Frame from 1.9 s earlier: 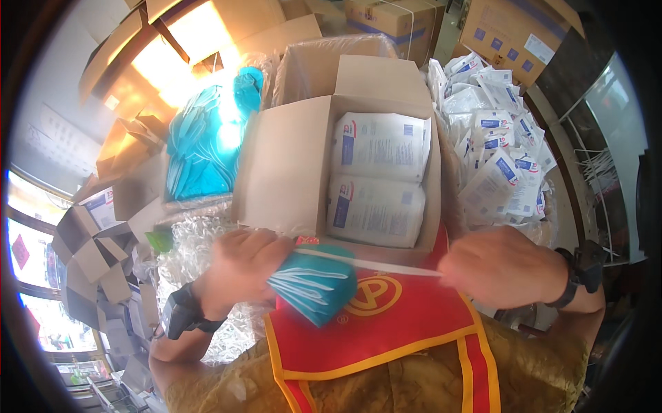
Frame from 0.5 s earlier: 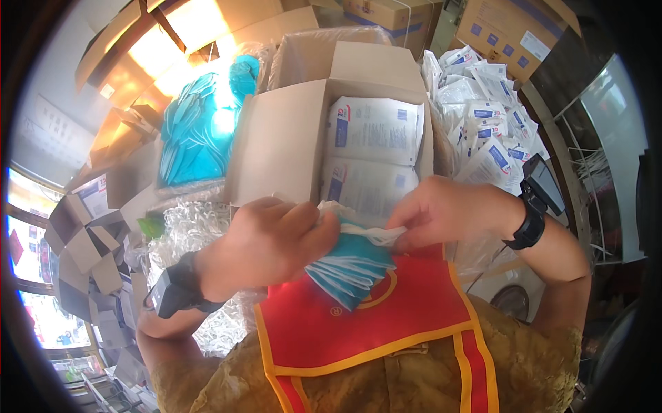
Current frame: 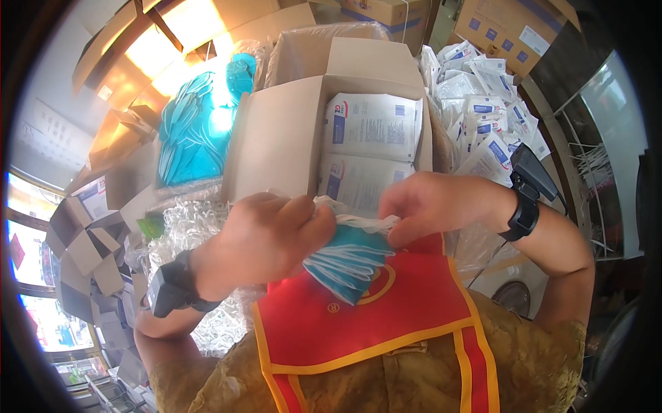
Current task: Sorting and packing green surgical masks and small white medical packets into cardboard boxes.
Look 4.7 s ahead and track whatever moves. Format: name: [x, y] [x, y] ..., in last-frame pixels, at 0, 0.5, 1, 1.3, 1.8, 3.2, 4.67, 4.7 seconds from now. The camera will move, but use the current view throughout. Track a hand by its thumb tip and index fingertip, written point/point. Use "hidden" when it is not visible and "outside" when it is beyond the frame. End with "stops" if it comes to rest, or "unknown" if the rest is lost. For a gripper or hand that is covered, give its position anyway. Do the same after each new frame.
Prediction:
stack of teal masks with white straps: [349, 262] [351, 265] [353, 268] [347, 262] [252, 216] [340, 261] [329, 253] [330, 253]
left hand: [305, 244]/[319, 216] [308, 246]/[323, 218] [307, 249]/[326, 223] [302, 244]/[318, 224] [218, 209]/[222, 192] [302, 252]/[341, 249] [317, 271]/[317, 216] [315, 271]/[315, 217]
right hand: [385, 232]/[385, 236] [389, 228]/[391, 233] [380, 240]/[381, 238] [395, 216]/[397, 227] [481, 277]/[493, 269] [358, 224]/[357, 218] [393, 259]/[401, 245] [398, 265]/[406, 251]

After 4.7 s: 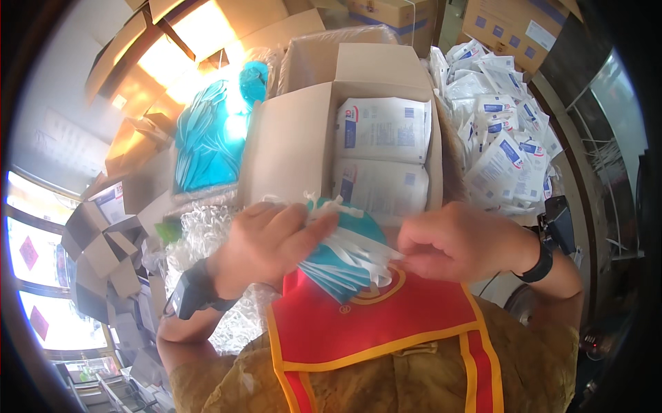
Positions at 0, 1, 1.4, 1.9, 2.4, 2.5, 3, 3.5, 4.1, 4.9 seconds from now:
stack of teal masks with white straps: [341, 253] [254, 204] [335, 243] [309, 250] [315, 237] [328, 244] [345, 257] [350, 260] [282, 241] [187, 148]
left hand: [327, 270]/[327, 219] [222, 214]/[229, 194] [318, 264]/[338, 234] [278, 242]/[289, 221] [283, 239]/[304, 227] [296, 246]/[322, 238] [311, 245]/[335, 250] [315, 248]/[344, 253] [260, 239]/[255, 211] [170, 173]/[198, 128]
right hand: [407, 265]/[415, 251] [528, 193]/[530, 203] [372, 221]/[381, 206] [446, 275]/[455, 271] [457, 174]/[452, 183] [405, 182]/[397, 177] [360, 233]/[368, 231] [363, 232]/[375, 242] [474, 263]/[476, 271] [406, 146]/[394, 179]

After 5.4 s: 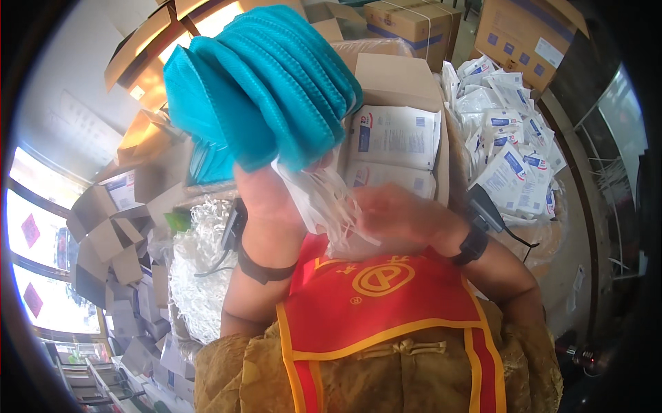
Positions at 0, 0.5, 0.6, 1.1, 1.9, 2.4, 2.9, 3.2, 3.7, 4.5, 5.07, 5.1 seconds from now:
stack of teal masks with white straps: [264, 88] [335, 229] [363, 261] [236, 193] [343, 247] [356, 251] [219, 164] [195, 139] [248, 106] [233, 106] [231, 109] [229, 115]
left hand: [240, 116]/[293, 103] [288, 219]/[307, 181] [319, 243]/[331, 206] [228, 192]/[224, 172] [306, 240]/[327, 224] [322, 239]/[349, 229] [201, 186]/[196, 161] [196, 146]/[201, 128] [233, 126]/[279, 113] [217, 120]/[251, 113] [217, 124]/[254, 106] [221, 129]/[260, 107]
right hand: [351, 211]/[344, 233] [403, 217]/[404, 229] [410, 224]/[411, 235] [497, 229]/[499, 242] [382, 225]/[383, 218] [377, 226]/[383, 243] [508, 243]/[508, 263] [459, 190]/[454, 219] [349, 193]/[344, 229] [359, 216]/[338, 252] [361, 239]/[349, 255] [362, 235]/[352, 250]

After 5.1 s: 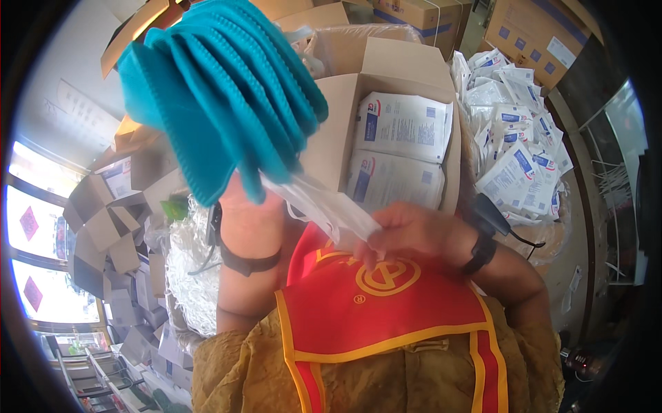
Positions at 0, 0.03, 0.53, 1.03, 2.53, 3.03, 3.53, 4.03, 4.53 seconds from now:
stack of teal masks with white straps: [225, 95] [224, 101] [361, 267] [305, 228] [294, 58] [273, 63] [322, 73] [339, 75] [220, 103]
left hand: [208, 113]/[253, 92] [213, 119]/[259, 93] [316, 243]/[343, 209] [283, 233]/[274, 212] [262, 58]/[294, 46] [233, 95]/[269, 49] [285, 82]/[315, 47] [306, 71]/[338, 45] [188, 131]/[231, 85]
right hand: [368, 239]/[355, 254] [370, 234]/[358, 249] [409, 238]/[418, 239] [487, 293]/[495, 298] [351, 223]/[336, 233] [386, 209]/[373, 212] [382, 210]/[378, 218] [364, 233]/[348, 215] [390, 228]/[383, 245]

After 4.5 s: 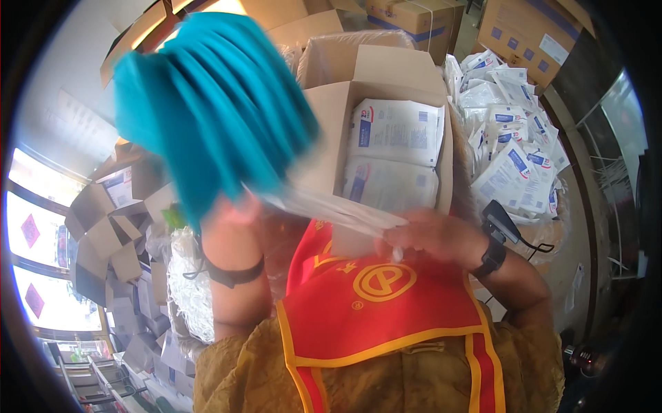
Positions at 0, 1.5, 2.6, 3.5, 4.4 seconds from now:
stack of teal masks with white straps: [217, 114] [230, 173] [372, 220] [427, 139] [423, 152]
left hand: [188, 140]/[227, 96] [213, 177]/[205, 165] [354, 205]/[344, 171] [334, 165]/[321, 109] [378, 175]/[410, 149]
right hand: [383, 231]/[377, 247] [533, 267]/[529, 269] [433, 239]/[440, 176] [440, 138]/[431, 101] [433, 145]/[408, 121]

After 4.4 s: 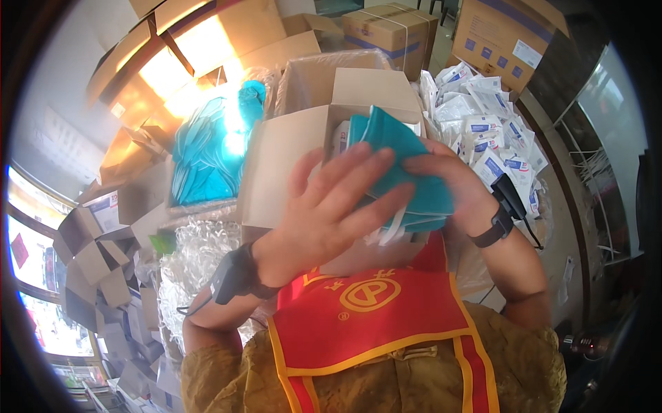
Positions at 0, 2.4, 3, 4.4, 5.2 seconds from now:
stack of teal masks with white straps: [401, 170] [282, 238] [318, 151] [365, 181] [354, 247]
bunch of loose white mask straps: hidden [494, 277] hidden hidden [396, 260]
left hand: [359, 196]/[388, 171] [283, 285]/[285, 270] [300, 186]/[303, 172] [329, 224]/[318, 185] [347, 255]/[356, 229]
right hand: [410, 163]/[386, 142] [476, 303]/[464, 296] [340, 249]/[334, 231] [383, 189]/[359, 156] [383, 283]/[357, 250]

